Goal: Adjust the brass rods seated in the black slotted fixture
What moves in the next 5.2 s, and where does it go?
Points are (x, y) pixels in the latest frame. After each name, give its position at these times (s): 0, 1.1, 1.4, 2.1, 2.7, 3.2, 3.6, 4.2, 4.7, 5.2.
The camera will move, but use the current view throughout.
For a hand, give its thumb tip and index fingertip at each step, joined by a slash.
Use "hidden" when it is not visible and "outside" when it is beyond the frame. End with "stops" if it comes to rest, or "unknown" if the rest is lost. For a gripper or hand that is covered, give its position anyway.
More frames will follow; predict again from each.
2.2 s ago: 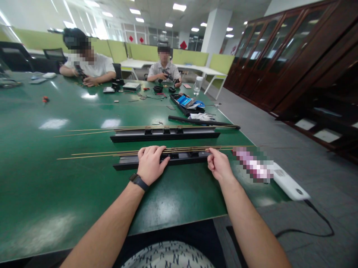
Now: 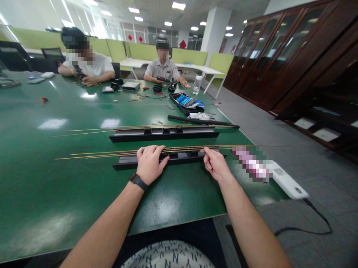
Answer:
long thin brass rod: (175, 151) (170, 152) (167, 152) (163, 152) (161, 152) (157, 153) (154, 153) (152, 153) (147, 153) (145, 154)

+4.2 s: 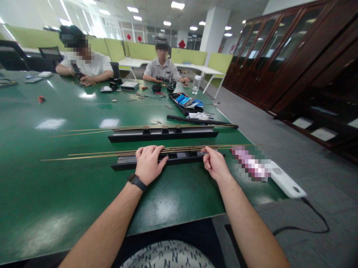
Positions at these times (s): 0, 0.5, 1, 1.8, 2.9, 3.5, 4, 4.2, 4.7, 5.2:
long thin brass rod: (151, 153) (146, 153) (143, 154) (139, 154) (131, 155) (124, 156) (121, 156) (118, 157) (113, 158) (111, 157)

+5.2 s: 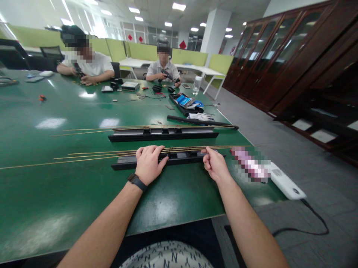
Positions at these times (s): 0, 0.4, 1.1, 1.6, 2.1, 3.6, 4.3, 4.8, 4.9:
left hand: (166, 156)/(165, 148) (166, 156)/(165, 148) (166, 156)/(164, 147) (147, 154)/(148, 149) (139, 154)/(140, 154) (135, 155)/(136, 154) (135, 155)/(136, 155) (133, 157)/(136, 150) (139, 156)/(139, 149)
right hand: (206, 145)/(202, 151) (205, 146)/(202, 155) (192, 154)/(194, 143) stops

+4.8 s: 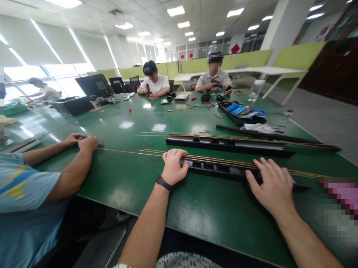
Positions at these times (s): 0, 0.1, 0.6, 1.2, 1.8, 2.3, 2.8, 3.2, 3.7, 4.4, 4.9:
left hand: (186, 161)/(189, 155) (191, 161)/(192, 155) (215, 167)/(212, 156) (221, 170)/(215, 160) (218, 166)/(216, 157) stops
right hand: (249, 172)/(255, 160) (249, 171)/(256, 161) (283, 171)/(275, 174) (267, 166)/(260, 172) (272, 167)/(268, 173) (272, 166)/(268, 172) (270, 166)/(266, 173) (271, 165)/(267, 172) (273, 167)/(269, 173) (271, 167)/(266, 173) (273, 166)/(269, 174)

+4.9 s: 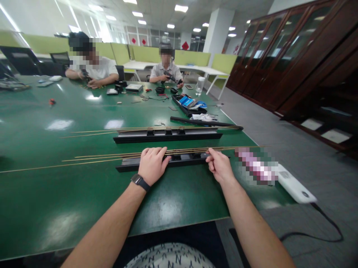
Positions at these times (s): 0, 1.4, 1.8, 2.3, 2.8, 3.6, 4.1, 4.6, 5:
long thin brass rod: (112, 159) (114, 159) (114, 160) (116, 159) (117, 159) (117, 159) (119, 159) stops

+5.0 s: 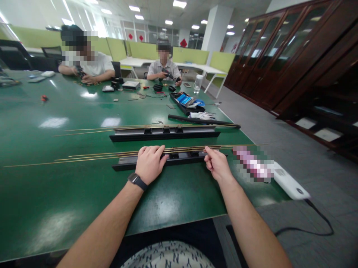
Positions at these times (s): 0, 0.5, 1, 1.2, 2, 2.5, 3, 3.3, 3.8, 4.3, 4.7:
long thin brass rod: (117, 157) (120, 157) (121, 157) (121, 157) (126, 157) (126, 157) (128, 157) stops

